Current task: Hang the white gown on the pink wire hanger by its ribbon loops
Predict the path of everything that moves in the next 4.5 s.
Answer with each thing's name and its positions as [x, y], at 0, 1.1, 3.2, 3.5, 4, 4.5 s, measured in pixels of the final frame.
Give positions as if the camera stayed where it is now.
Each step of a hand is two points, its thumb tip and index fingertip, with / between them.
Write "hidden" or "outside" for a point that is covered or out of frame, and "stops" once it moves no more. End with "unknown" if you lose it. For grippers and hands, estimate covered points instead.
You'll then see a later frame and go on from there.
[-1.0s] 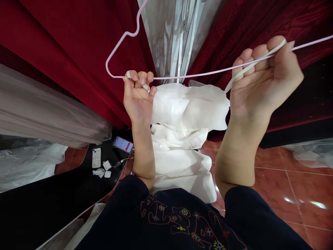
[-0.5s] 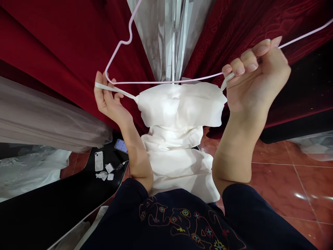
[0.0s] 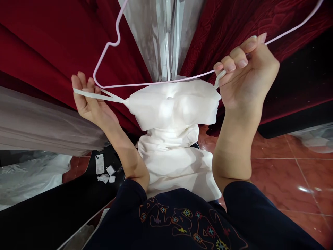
left hand: [85, 87]/[76, 75] [134, 67]/[122, 38] [107, 85]/[114, 92] [112, 84]/[117, 91] [116, 86]/[120, 80] [125, 80]/[134, 90]
right hand: [280, 25]/[250, 50] [288, 22]/[248, 53] [290, 15]/[267, 23] [283, 24]/[266, 26] [260, 41]/[257, 44] [252, 38]/[256, 47]

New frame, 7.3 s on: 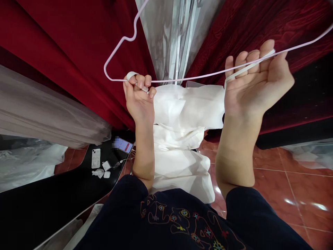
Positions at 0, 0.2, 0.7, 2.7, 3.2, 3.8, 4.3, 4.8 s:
pink wire hanger: [187, 78] [189, 80] [188, 83] [191, 82] [188, 84] [184, 84] [187, 86] [191, 81]
left hand: [128, 80]/[135, 85] [129, 82]/[137, 81] [107, 78]/[97, 64] [118, 77]/[125, 81] [114, 77]/[121, 81] [118, 80]/[126, 86] [116, 82]/[126, 89] [123, 83]/[132, 91]
right hand: [284, 53]/[261, 50] [293, 48]/[272, 59] [294, 52]/[271, 66] unknown

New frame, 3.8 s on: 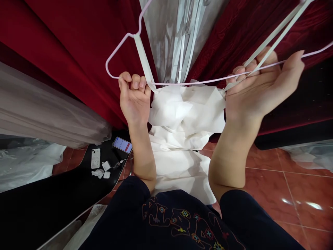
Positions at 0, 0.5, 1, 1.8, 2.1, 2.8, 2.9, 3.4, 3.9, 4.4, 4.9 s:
pink wire hanger: [190, 83] [193, 85] [197, 80] [190, 81] [189, 82] [178, 83] [180, 83] [182, 82] [178, 84] [185, 81] [192, 81]
white gown with ribbon loops: [182, 138] [184, 138] [186, 136] [185, 137] [182, 137] [184, 135] [184, 135] [186, 136] [183, 140] [184, 138] [188, 139]
left hand: [122, 78]/[130, 84] [120, 80]/[130, 87] [127, 81]/[136, 89] [131, 79]/[137, 71] unknown
right hand: [311, 52]/[266, 59] [291, 60]/[251, 74] [292, 46]/[262, 54] [271, 57]/[258, 58] [272, 57]/[258, 57] [255, 61]/[246, 64] [257, 60]/[248, 62] [258, 61]/[248, 63] [255, 63]/[246, 65] [257, 65]/[240, 75] [290, 61]/[271, 72]

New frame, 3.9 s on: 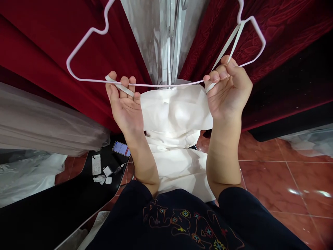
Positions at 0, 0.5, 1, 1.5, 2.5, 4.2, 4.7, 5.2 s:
pink wire hanger: [164, 86] [170, 82] [177, 82] [173, 82] [182, 85] [175, 82] [180, 84] [176, 83]
left hand: [113, 86]/[114, 75] [117, 83]/[123, 83] [120, 85]/[126, 85] [120, 86]/[124, 86] [100, 88]/[96, 78] [100, 80]/[117, 93] [100, 79]/[117, 94] [99, 80]/[120, 94]
right hand: [232, 61]/[226, 62] [235, 62]/[222, 73] [260, 58]/[245, 68] [327, 35]/outside [281, 50]/[253, 60] unknown

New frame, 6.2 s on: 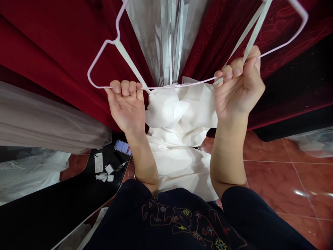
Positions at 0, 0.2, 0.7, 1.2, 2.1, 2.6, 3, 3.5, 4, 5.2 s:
pink wire hanger: [177, 86] [172, 86] [180, 85] [173, 87] [160, 88] [169, 83] [173, 83] [177, 82] [183, 82] [179, 83]
white gown with ribbon loops: [178, 137] [176, 137] [174, 138] [176, 136] [171, 138] [174, 137] stops
left hand: [106, 85]/[123, 93] [112, 91]/[123, 85] [139, 95]/[144, 89] [91, 64]/[112, 63] [99, 84]/[122, 88] [97, 88]/[127, 92] [111, 84]/[127, 93] [114, 82]/[130, 92] [123, 90]/[123, 77] unknown
right hand: [260, 54]/[250, 55] [250, 57]/[242, 59] [250, 53]/[238, 58] [240, 55]/[232, 58] [235, 59]/[228, 58] [262, 65]/[251, 70] unknown

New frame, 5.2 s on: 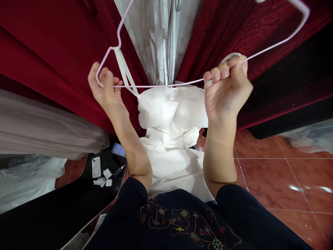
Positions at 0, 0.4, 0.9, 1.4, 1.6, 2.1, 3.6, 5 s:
right hand: [247, 56]/[233, 66] [241, 58]/[230, 65] [294, 49]/[319, 18] [279, 38]/[288, 25] [248, 14]/[240, 11] unknown

